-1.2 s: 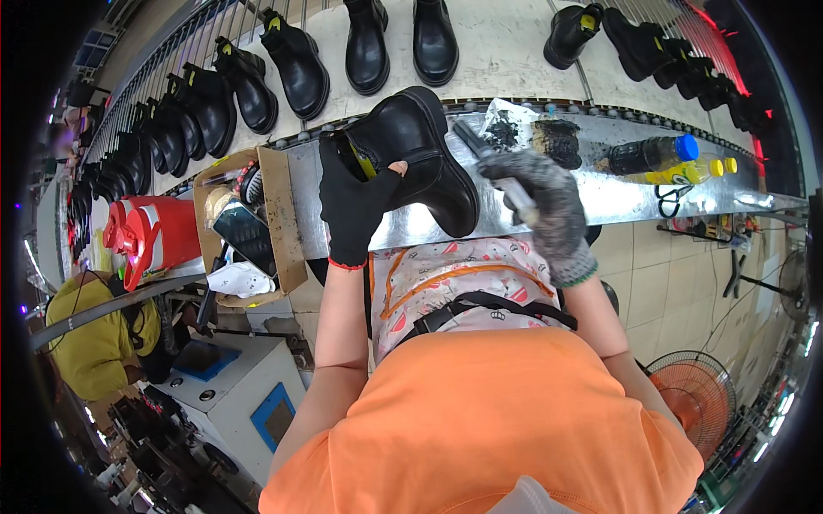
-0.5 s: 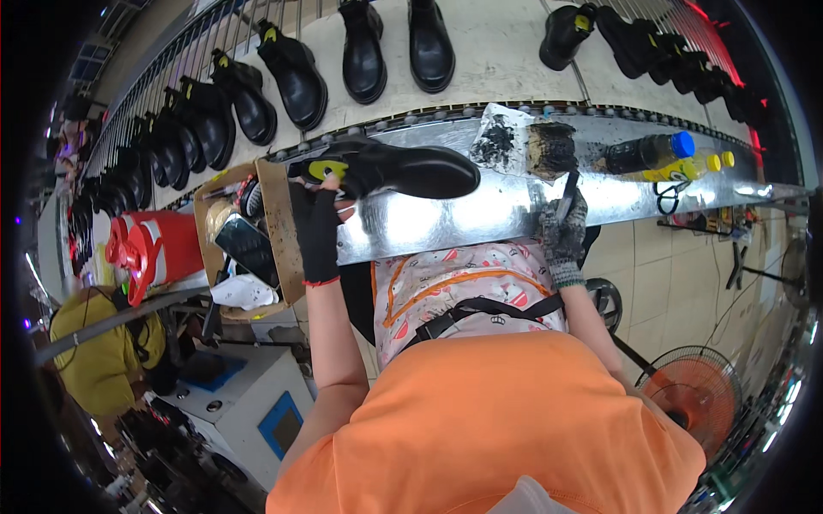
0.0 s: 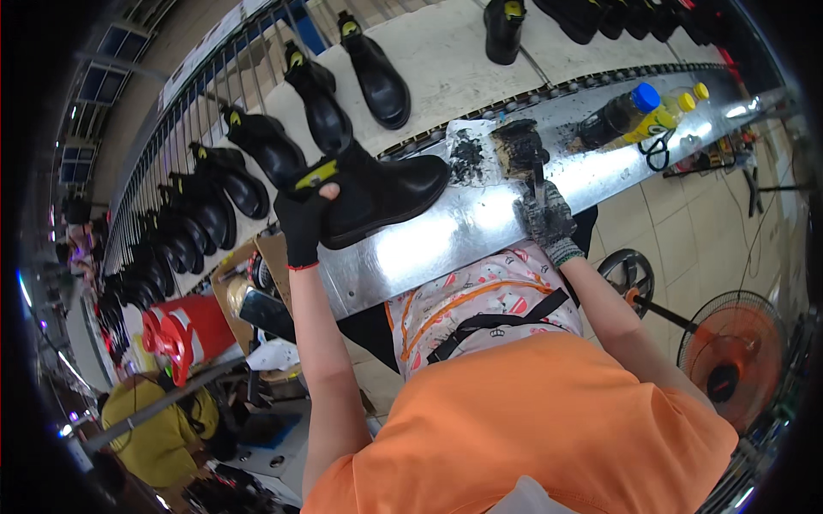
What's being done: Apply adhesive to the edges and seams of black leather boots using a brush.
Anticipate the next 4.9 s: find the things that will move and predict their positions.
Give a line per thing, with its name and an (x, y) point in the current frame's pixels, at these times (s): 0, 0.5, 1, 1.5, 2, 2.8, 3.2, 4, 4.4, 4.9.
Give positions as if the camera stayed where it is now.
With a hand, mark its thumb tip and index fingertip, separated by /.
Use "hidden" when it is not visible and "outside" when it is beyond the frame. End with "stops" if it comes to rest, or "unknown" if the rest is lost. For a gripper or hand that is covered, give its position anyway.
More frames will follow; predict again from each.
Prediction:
black leather ankle boot: (373, 193) (422, 48) (453, 47) stops
black leather ankle boot: (377, 77) (377, 77) (377, 77) (377, 77) (377, 77) (387, 72) (376, 107) (359, 241) (360, 242) (374, 244)
small adhesive brush: (539, 184) (534, 195) (552, 196) (555, 199) (559, 204) (548, 202) (537, 192) (533, 192) (537, 210) (540, 185)
left hand: (334, 187)/(313, 169) (432, 49)/(397, 48) (439, 111)/(424, 101) (449, 102)/(445, 95) (451, 128)/(449, 102) (390, 61)/(349, 60) (375, 90)/(351, 78) (283, 225)/(293, 199) (279, 175)/(329, 189) (277, 294)/(359, 246)
right hand: (521, 200)/(535, 191) (518, 216)/(523, 198) (535, 211)/(536, 206) (537, 211)/(538, 211) (544, 213)/(546, 212) (529, 216)/(533, 207) (518, 215)/(526, 198) (518, 212)/(523, 198) (527, 234)/(534, 210) (547, 213)/(545, 200)

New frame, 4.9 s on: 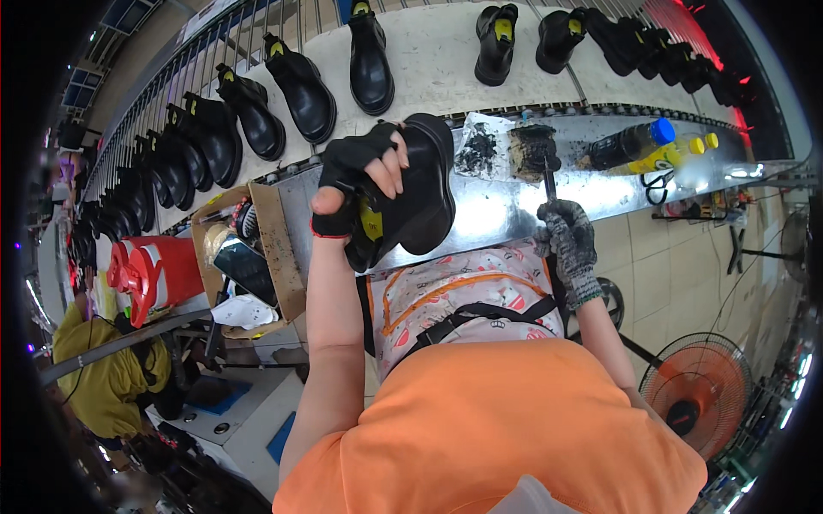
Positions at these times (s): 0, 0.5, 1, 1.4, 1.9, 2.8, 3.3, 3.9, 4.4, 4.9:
black leather ankle boot: (405, 190) (410, 202) (409, 200) (379, 185) (358, 178) (362, 176) (370, 174) (389, 193) (410, 199) (408, 208)
small adhesive brush: (550, 186) (499, 182) (489, 178) (460, 179) (440, 195) (471, 213) (485, 210) (498, 192) (486, 200) (475, 225)
left hand: (294, 218)/(383, 194) (307, 245)/(397, 214) (302, 242)/(395, 216) (260, 202)/(348, 185) (238, 167)/(305, 157) (242, 139)/(298, 134) (296, 134)/(295, 131) (367, 193)/(318, 187) (393, 229)/(352, 222) (389, 264)/(372, 237)
right hand: (552, 212)/(552, 201) (523, 240)/(513, 203) (527, 233)/(508, 203) (488, 225)/(468, 201) (461, 207)/(447, 210) (494, 197)/(471, 211) (535, 178)/(485, 200) (499, 191)/(500, 189) (491, 195)/(479, 196) (479, 234)/(470, 220)

